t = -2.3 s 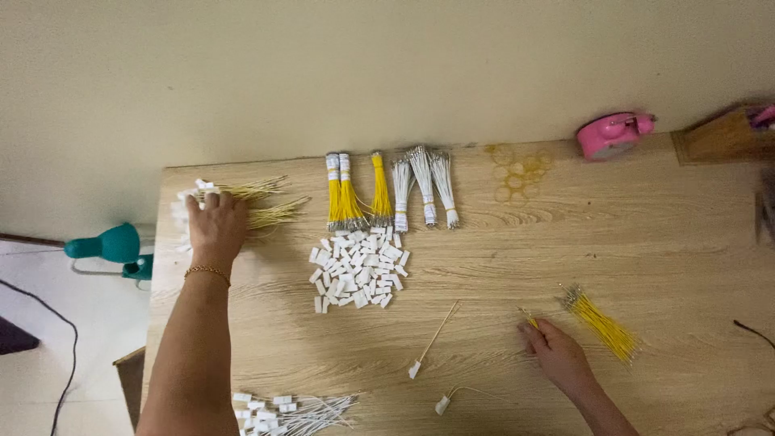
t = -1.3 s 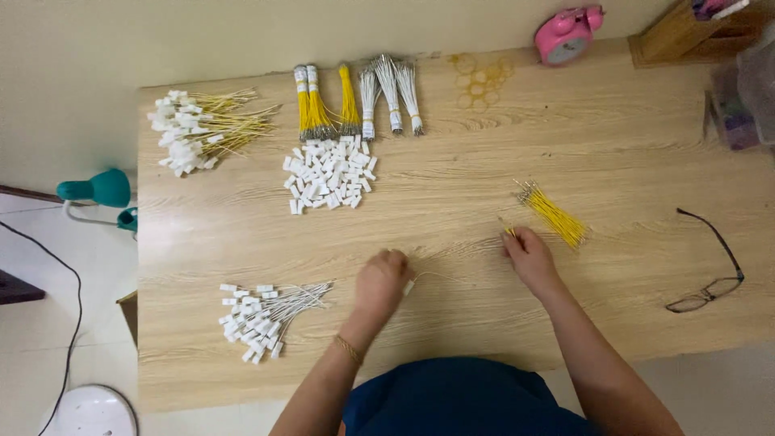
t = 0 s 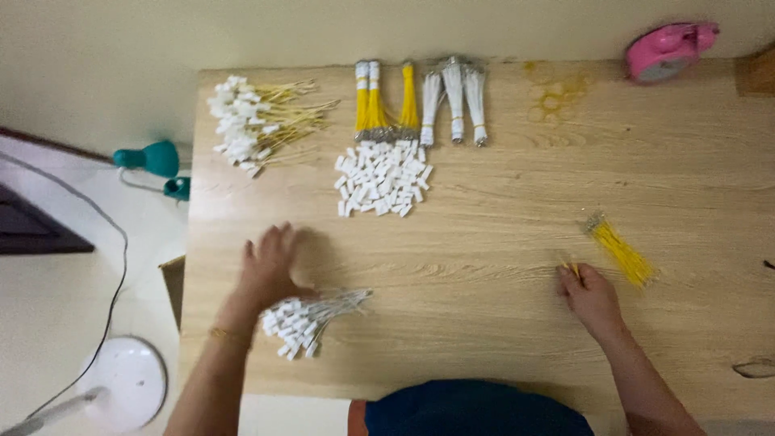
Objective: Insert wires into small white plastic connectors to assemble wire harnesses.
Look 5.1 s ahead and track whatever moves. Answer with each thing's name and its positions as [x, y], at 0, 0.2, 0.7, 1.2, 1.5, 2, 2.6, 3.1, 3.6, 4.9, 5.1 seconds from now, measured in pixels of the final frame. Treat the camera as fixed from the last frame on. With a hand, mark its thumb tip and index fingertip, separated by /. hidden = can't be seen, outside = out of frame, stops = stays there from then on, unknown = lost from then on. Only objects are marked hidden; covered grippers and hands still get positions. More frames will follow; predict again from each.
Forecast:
bunch of white wires with connectors: [308, 321] [320, 312] [378, 302] [477, 308] [477, 335] stops
small bunch of yellow wires: [572, 268] [572, 274] [579, 277] [554, 274] [541, 274] [557, 288] [549, 291] [567, 292] [558, 308] [499, 257] [501, 239]
white connector with wire: hidden hidden hidden hidden hidden [505, 294] [504, 290] [494, 282] [495, 288] [475, 256] [479, 239]
left hand: [318, 299]/[302, 229] [334, 348]/[322, 274] [391, 296]/[402, 282] [468, 279]/[474, 265] [468, 281]/[475, 274] [506, 294]/[508, 280] [497, 287]/[501, 280] [480, 281]/[490, 267] [475, 272]/[490, 281] [435, 248]/[435, 237] [420, 260]/[423, 248]
right hand: [560, 270]/[562, 285] [562, 275]/[562, 290] [568, 280]/[565, 280] [544, 281]/[539, 271] [525, 283]/[525, 280] [530, 297]/[527, 291] [525, 300]/[516, 291] [539, 303]/[537, 297] [540, 314]/[548, 303] [494, 263]/[498, 264] [495, 241]/[499, 242]

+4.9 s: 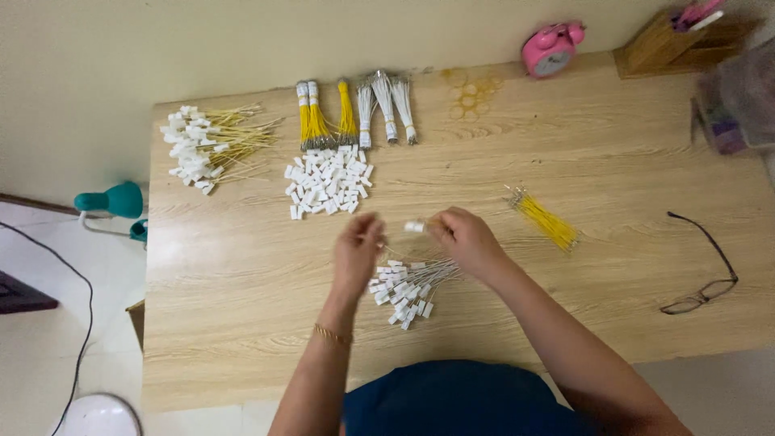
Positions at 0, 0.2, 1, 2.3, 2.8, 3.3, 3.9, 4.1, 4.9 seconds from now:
small bunch of yellow wires: [436, 225] [440, 214] [436, 214] [454, 225] [449, 223] [434, 221] [438, 211] [442, 225] [454, 228]
white connector with wire: hidden [381, 241] [412, 220] [421, 230] [417, 227] [417, 225] [404, 238] stops
white connector with wire: hidden hidden hidden hidden hidden hidden hidden [407, 277] [411, 234]
left hand: [379, 225]/[380, 218] [372, 243]/[374, 232] [404, 227]/[407, 218] [404, 222]/[422, 223] [406, 220]/[414, 224] [405, 218]/[414, 224] [400, 279]/[403, 272] [402, 288]/[410, 274] [400, 234]/[409, 228]
right hand: [432, 231]/[437, 233] [435, 216]/[440, 217] [430, 220]/[429, 220] [439, 235]/[445, 229] [438, 231]/[442, 228] [427, 226]/[431, 222] [434, 223]/[434, 212] [438, 233]/[440, 232] [437, 236]/[436, 234]

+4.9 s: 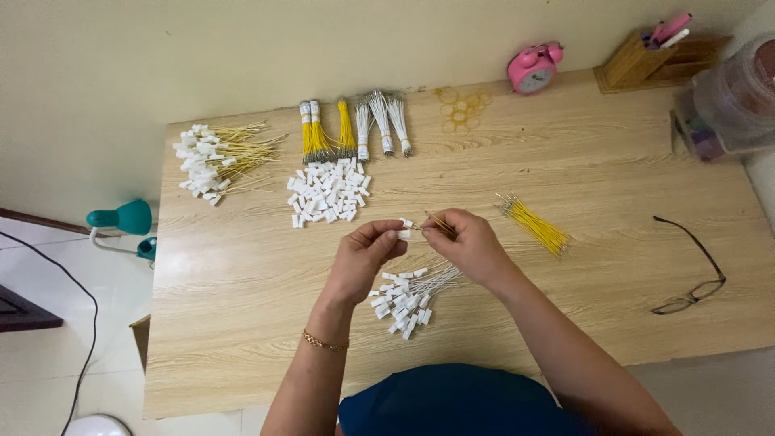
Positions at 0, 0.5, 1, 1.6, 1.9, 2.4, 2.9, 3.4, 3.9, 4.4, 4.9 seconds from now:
left hand: [392, 233]/[401, 227] [392, 230]/[402, 223] [389, 231]/[400, 224] [393, 231]/[405, 226] [393, 229]/[402, 225] [401, 230]/[408, 225] [424, 278]/[420, 270] [402, 229]/[406, 224] [407, 230]/[411, 230] [401, 231]/[408, 227] [395, 230]/[406, 226]

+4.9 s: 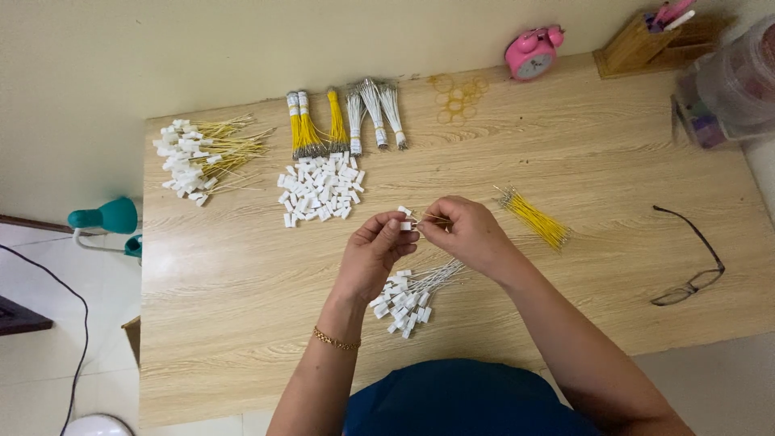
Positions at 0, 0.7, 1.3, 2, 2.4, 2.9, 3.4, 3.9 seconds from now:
small bunch of yellow wires: [435, 219] [426, 216] [424, 211] [428, 215] [428, 217] [426, 218] [421, 220] [418, 220]
left hand: [392, 222]/[403, 218] [401, 220]/[407, 215] [402, 265]/[402, 257] [397, 220]/[401, 213] [395, 217]/[402, 209] [400, 222]/[406, 214] [403, 222]/[410, 218] [402, 227]/[409, 222]

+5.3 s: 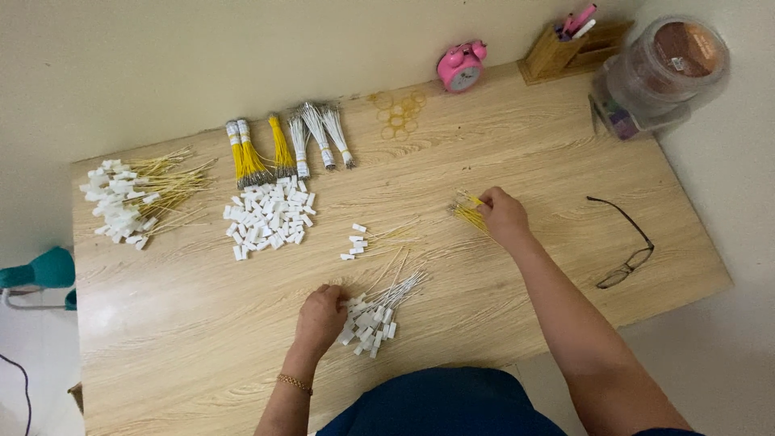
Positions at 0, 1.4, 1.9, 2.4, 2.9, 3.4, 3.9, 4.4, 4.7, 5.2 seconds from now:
thick bunch of yellow wires: [473, 210] [493, 198] [504, 167] [394, 242] [390, 248] [388, 245] stops
white connector with wire: [344, 303] [356, 267] [355, 266] [375, 252] [372, 256] [368, 253] [362, 251] stops
left hand: [341, 306]/[345, 300] [352, 268]/[356, 262] [350, 263]/[356, 256] [371, 249]/[375, 239] [367, 250]/[373, 250] [359, 247]/[368, 245] [350, 246]/[364, 243] stops
right hand: [479, 207]/[484, 201] [490, 201]/[493, 195] [496, 172]/[489, 160] [392, 248]/[397, 250] [386, 253]/[390, 248] [382, 245]/[385, 247] [385, 246]/[392, 249] stops

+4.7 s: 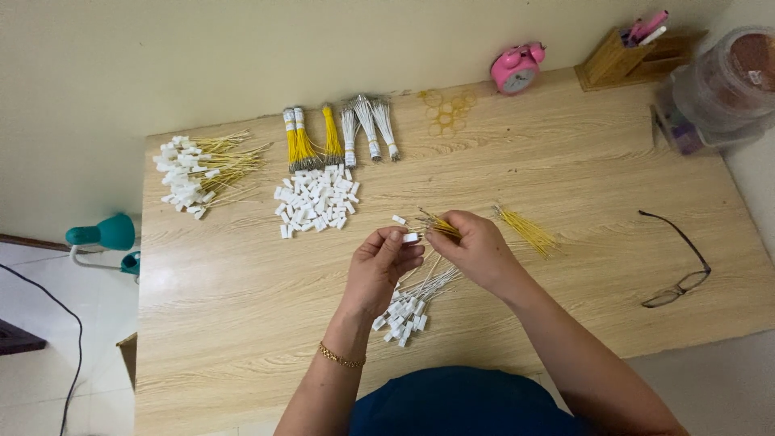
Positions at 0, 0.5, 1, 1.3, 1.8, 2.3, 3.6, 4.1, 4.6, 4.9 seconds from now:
thick bunch of yellow wires: [443, 225] [445, 225] [435, 227] [425, 225] [492, 199] [436, 236] [435, 237] [439, 236] [439, 234] [435, 239]
white connector with wire: [411, 237] [406, 238] [412, 241] [410, 235] [389, 256] [390, 255] hidden hidden hidden hidden
left hand: [394, 234]/[405, 232] [391, 233]/[404, 231] [396, 236]/[406, 235] [396, 230]/[405, 231] [391, 259]/[379, 246] [404, 293]/[397, 285] [407, 246]/[411, 244] [410, 245]/[415, 248] [395, 240]/[406, 239] [401, 244]/[409, 240]
right hand: [429, 236]/[434, 237] [430, 237]/[437, 236] [425, 237]/[432, 241] [419, 234]/[428, 235] [486, 203]/[487, 194] [428, 242]/[435, 252] [424, 248]/[426, 246] stops

